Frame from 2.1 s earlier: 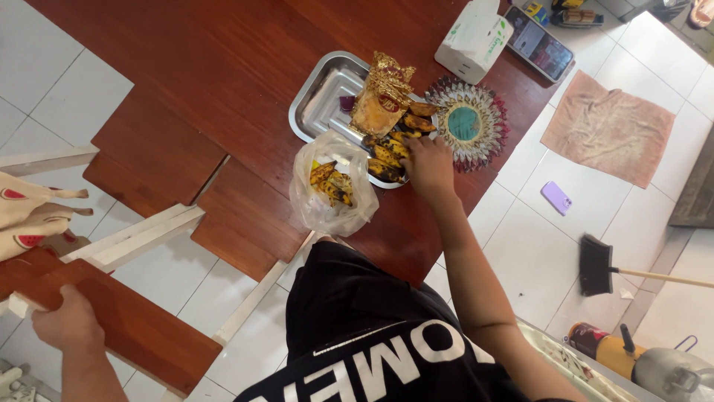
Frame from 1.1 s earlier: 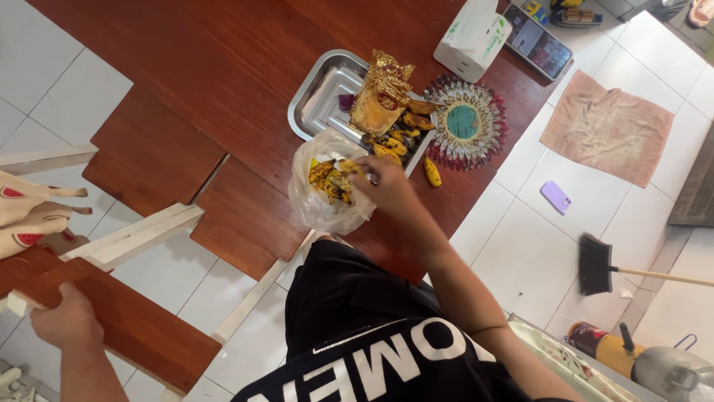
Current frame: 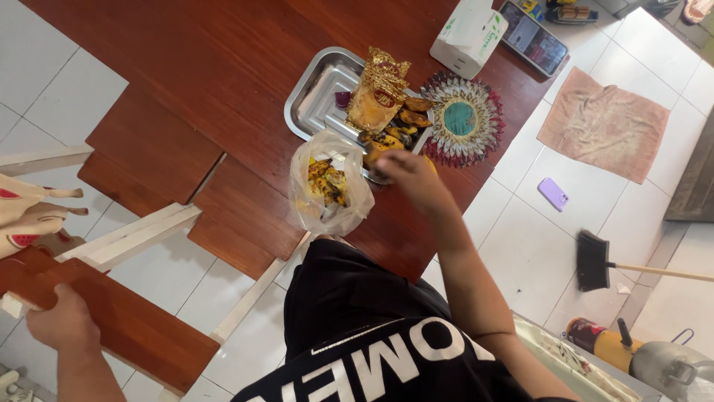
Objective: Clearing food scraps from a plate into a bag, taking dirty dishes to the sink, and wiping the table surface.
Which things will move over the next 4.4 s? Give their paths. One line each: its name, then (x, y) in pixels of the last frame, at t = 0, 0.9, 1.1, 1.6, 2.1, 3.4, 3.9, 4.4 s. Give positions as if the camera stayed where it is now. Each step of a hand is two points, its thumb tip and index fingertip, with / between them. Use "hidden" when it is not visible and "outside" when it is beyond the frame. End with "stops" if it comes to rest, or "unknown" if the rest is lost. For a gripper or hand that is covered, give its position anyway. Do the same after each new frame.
small orange-yellow banana: (379, 150) (379, 150) (379, 150) (392, 151) (400, 158) (447, 165) (446, 168) (444, 171)
right hand: (381, 164)/(372, 166) (399, 159)/(384, 141) (394, 154)/(387, 145) (406, 155)/(399, 148) (410, 160)/(401, 150) (443, 166)/(454, 164) (403, 150)/(406, 142) (385, 144)/(387, 132)

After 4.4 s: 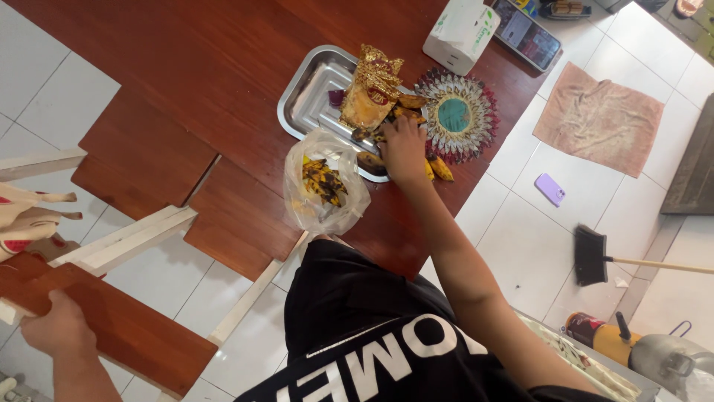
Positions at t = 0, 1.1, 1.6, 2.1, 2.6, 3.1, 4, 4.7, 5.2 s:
spotted yellow banana: (382, 136) (398, 137) (321, 185) hidden hidden hidden hidden hidden hidden
browned overripe banana: (371, 162) (371, 162) (371, 162) (371, 161) (381, 147) (323, 170) (322, 162) stops
right hand: (382, 143)/(384, 131) (406, 139)/(403, 130) (318, 175)/(326, 170) (376, 166)/(379, 154) (394, 153)/(386, 154) (324, 177)/(327, 168) (377, 138)/(374, 134) (361, 176)/(361, 198) (417, 162)/(428, 154)

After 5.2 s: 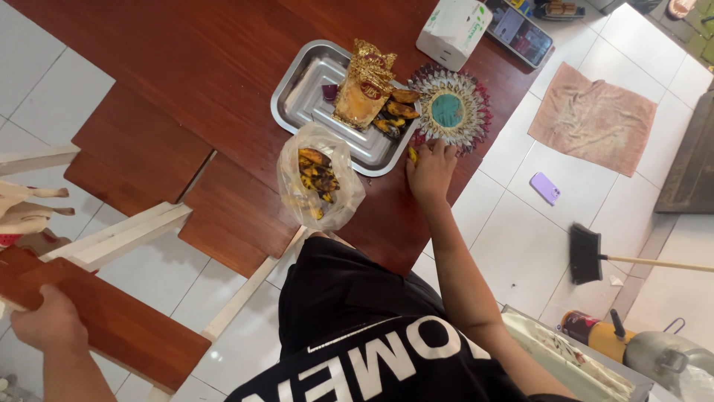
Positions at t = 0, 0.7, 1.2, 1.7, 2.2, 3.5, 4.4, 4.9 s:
small yellow banana: (413, 155) (408, 149) (313, 170) (319, 169) stops
small orange-yellow banana: (424, 166) (412, 168) (411, 178) (413, 170) (415, 163) (319, 179) hidden hidden
left hand: (44, 288)/(25, 293) (44, 292)/(31, 298) (43, 291)/(30, 297) (44, 289)/(33, 293) (44, 288)/(30, 294) (175, 247)/(170, 240) (294, 213)/(298, 209) (297, 213)/(298, 212)
right hand: (409, 159)/(421, 151) (420, 141)/(409, 135) (313, 178)/(316, 166) (387, 154)/(388, 146) (415, 173)/(420, 162) (313, 192)/(322, 177) (362, 143)/(363, 138) (391, 130)/(392, 121)

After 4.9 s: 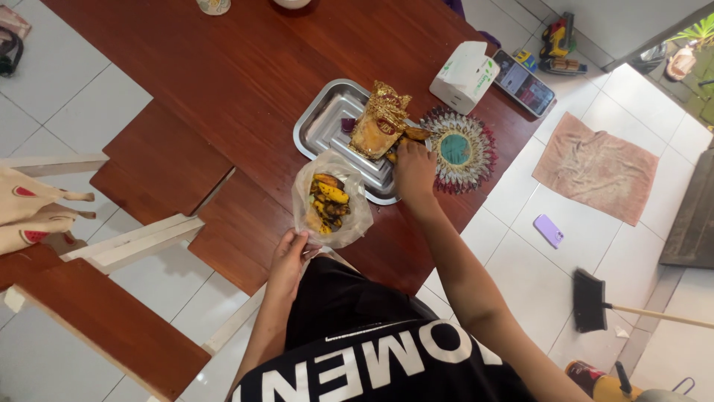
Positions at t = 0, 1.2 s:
right hand: (399, 162)/(401, 153) (408, 158)/(418, 144)

